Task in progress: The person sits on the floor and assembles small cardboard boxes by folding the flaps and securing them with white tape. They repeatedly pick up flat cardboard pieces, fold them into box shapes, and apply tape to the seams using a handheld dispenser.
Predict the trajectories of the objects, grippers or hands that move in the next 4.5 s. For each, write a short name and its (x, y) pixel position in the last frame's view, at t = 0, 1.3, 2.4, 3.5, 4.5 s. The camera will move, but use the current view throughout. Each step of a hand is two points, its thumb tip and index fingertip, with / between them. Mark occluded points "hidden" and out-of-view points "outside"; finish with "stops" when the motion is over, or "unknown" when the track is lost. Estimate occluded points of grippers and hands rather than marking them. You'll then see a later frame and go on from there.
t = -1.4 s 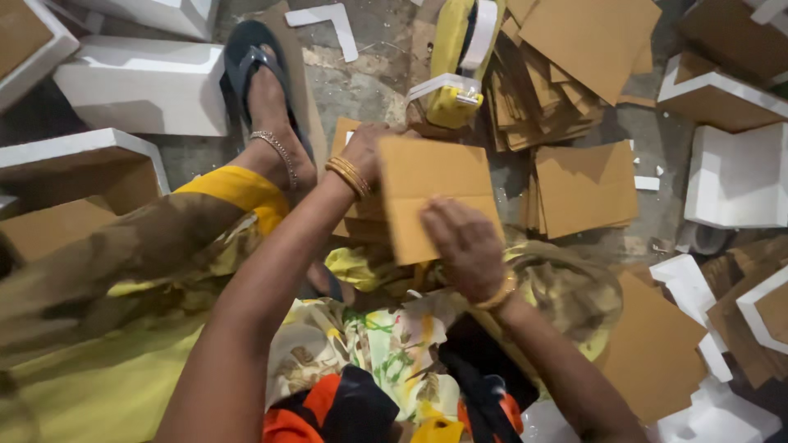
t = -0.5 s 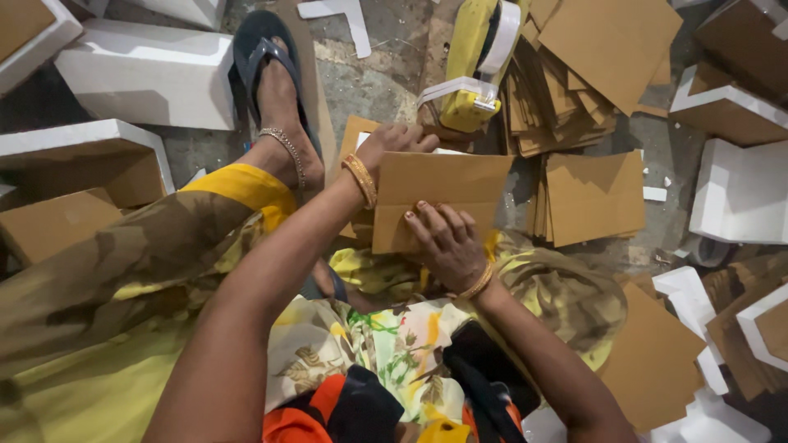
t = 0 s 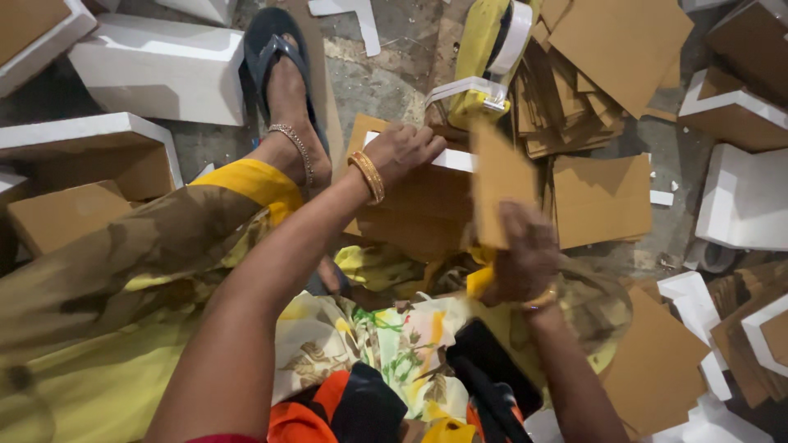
creased brown cardboard sheet: (502, 185) (609, 195) stops
left hand: (423, 147)/(429, 144) (396, 154)/(407, 136) (419, 157)/(429, 137) (417, 150)/(424, 135) (417, 153)/(423, 139)
right hand: (510, 235)/(506, 205) (468, 178)/(468, 137) (464, 196)/(468, 142) (484, 160)/(481, 161) (494, 157)/(523, 115)

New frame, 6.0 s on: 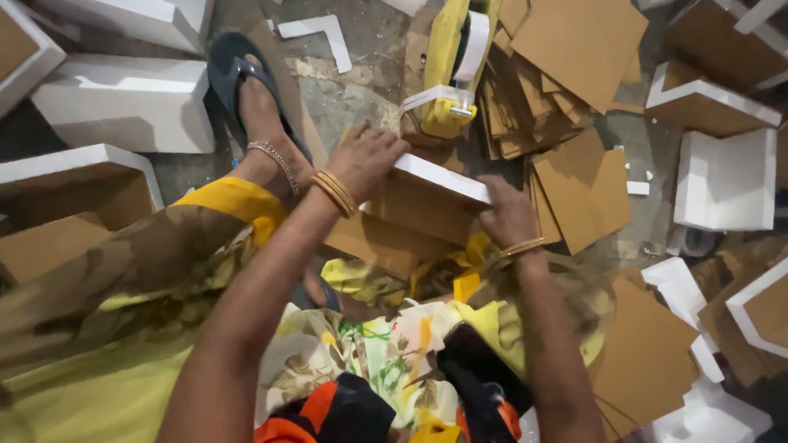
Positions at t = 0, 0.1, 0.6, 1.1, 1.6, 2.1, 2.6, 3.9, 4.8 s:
cardboard-lined white foam corner piece: (426, 199) (431, 201) (443, 199) (474, 186) (473, 176) (466, 188) (458, 212) (532, 156) (407, 185)
left hand: (387, 166)/(402, 152) (388, 167)/(403, 153) (388, 166)/(401, 158) (411, 159)/(422, 147) (444, 170)/(430, 142) (414, 164)/(429, 139) (413, 187)/(422, 172) (457, 187)/(457, 142) (401, 168)/(409, 145)
right hand: (482, 209)/(480, 179) (485, 214)/(483, 182) (469, 103)/(464, 102) (440, 184)/(437, 180) (437, 184)/(434, 178) (454, 136)/(487, 93) (445, 168)/(463, 125) (535, 186)/(544, 173) (472, 120)/(473, 121)

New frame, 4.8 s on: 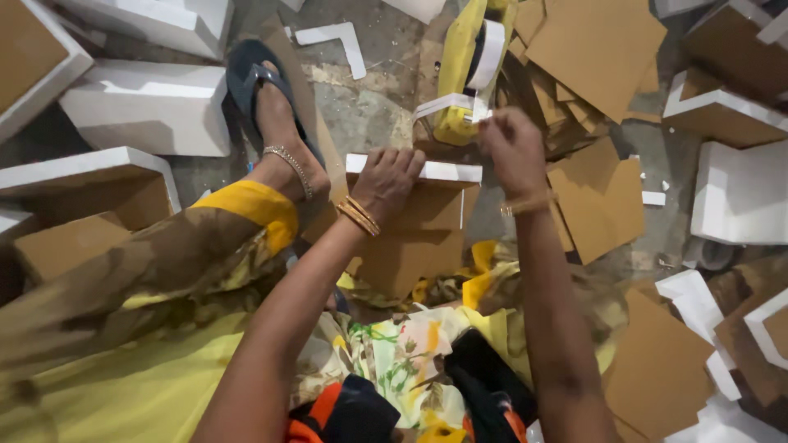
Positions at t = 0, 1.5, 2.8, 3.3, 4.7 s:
cardboard-lined white foam corner piece: (416, 191) (414, 185) (455, 213) (454, 206) (484, 186)
left hand: (410, 173)/(419, 151) (405, 172)/(419, 150) (411, 183)/(428, 169) (415, 179)/(438, 166) (465, 168)/(446, 146)
right hand: (481, 126)/(483, 128) (458, 146)/(477, 98) (517, 213)/(503, 179) (480, 149)/(480, 152) (450, 188)/(449, 184)

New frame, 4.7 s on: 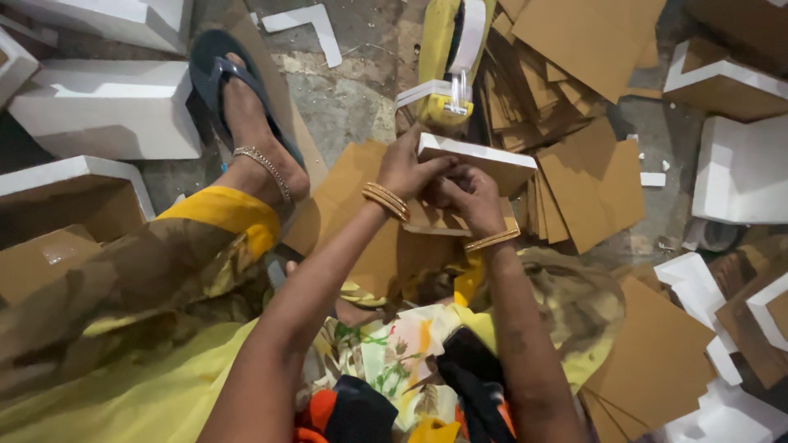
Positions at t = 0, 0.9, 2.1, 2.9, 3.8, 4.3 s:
cardboard-lined white foam corner piece: (474, 178) (459, 221) (451, 231) (451, 234) (452, 235) (449, 198)
left hand: (453, 161)/(433, 138) (433, 214)/(441, 184) (422, 219)/(428, 189) (433, 230)/(441, 194) (419, 217)/(428, 182) (408, 183)/(417, 160)
right hand: (439, 182)/(438, 177) (449, 164)/(468, 118) (446, 193)/(445, 188) (449, 198)/(446, 197) (478, 153)/(474, 153) (475, 101)/(473, 101)

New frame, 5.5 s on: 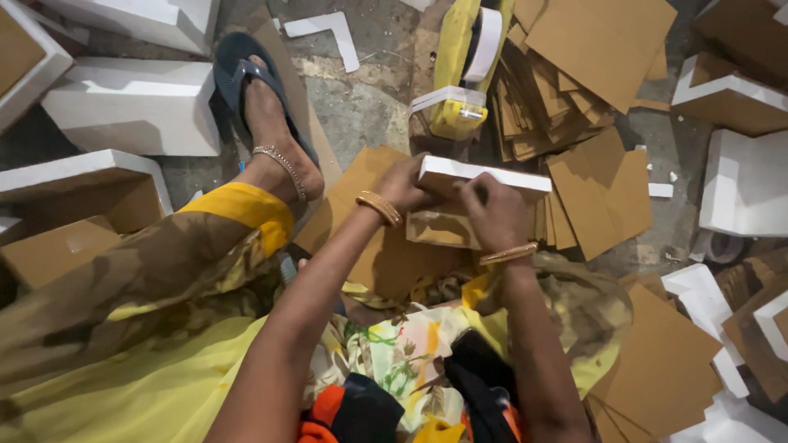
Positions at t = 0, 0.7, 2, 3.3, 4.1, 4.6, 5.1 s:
cardboard-lined white foam corner piece: (474, 197) (458, 226) (457, 229) hidden hidden hidden hidden
plain white foam corner piece: (419, 4) (419, 4) (419, 4) (419, 4) outside (590, 136) (424, 188)
left hand: (440, 196)/(434, 165) (421, 210)/(423, 178) (439, 227)/(453, 165) (399, 221)/(382, 168) (403, 217)/(379, 160) (383, 186)/(374, 148) (376, 141)/(373, 131)
right hand: (458, 188)/(467, 186) (441, 173)/(466, 128) (468, 234)/(458, 204) (213, 175)/(186, 137) outside (561, 226)/(578, 226) (459, 249)/(470, 235)

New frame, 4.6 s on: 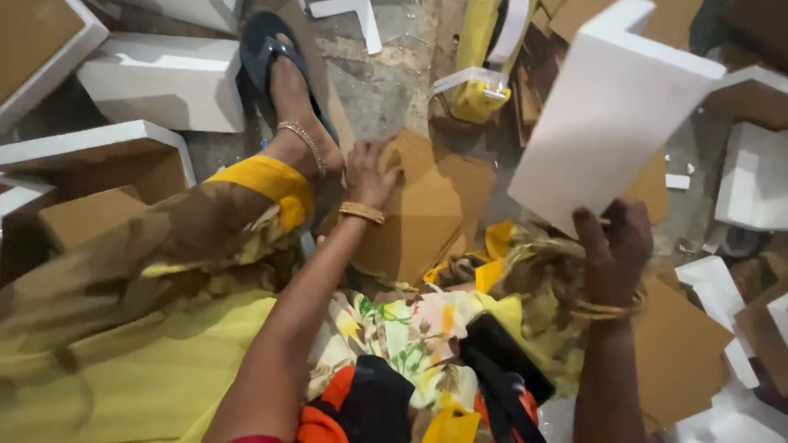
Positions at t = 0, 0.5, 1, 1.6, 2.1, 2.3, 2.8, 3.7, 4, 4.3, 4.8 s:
creased brown cardboard sheet: (649, 191) (649, 191) (649, 191) (649, 191) (649, 191) (649, 191) (649, 191) (632, 155) (471, 206) (438, 213) (426, 214)
plain white foam corner piece: (609, 121) (444, 173) (426, 212) (436, 186) (434, 187) (432, 190) (445, 185) (440, 188) (389, 163) (451, 170) (442, 167)
left hand: (399, 171)/(392, 133) (393, 127)/(390, 117) (429, 174)/(435, 154) (425, 179)/(442, 160) (454, 184)/(482, 153) (452, 183)/(475, 158) (450, 186)/(453, 158) (451, 185)/(455, 154) (444, 178)/(453, 159) (456, 183)/(454, 155) (440, 181)/(447, 155)
right hand: (578, 208)/(595, 209) (475, 232)/(486, 217) (454, 249)/(455, 245) (515, 194)/(529, 161) (460, 209)/(495, 147) (464, 195)/(473, 170) (562, 186)/(586, 160) (616, 188)/(625, 161) (467, 240)/(466, 214) (447, 243)/(435, 214) (443, 237)/(436, 204)

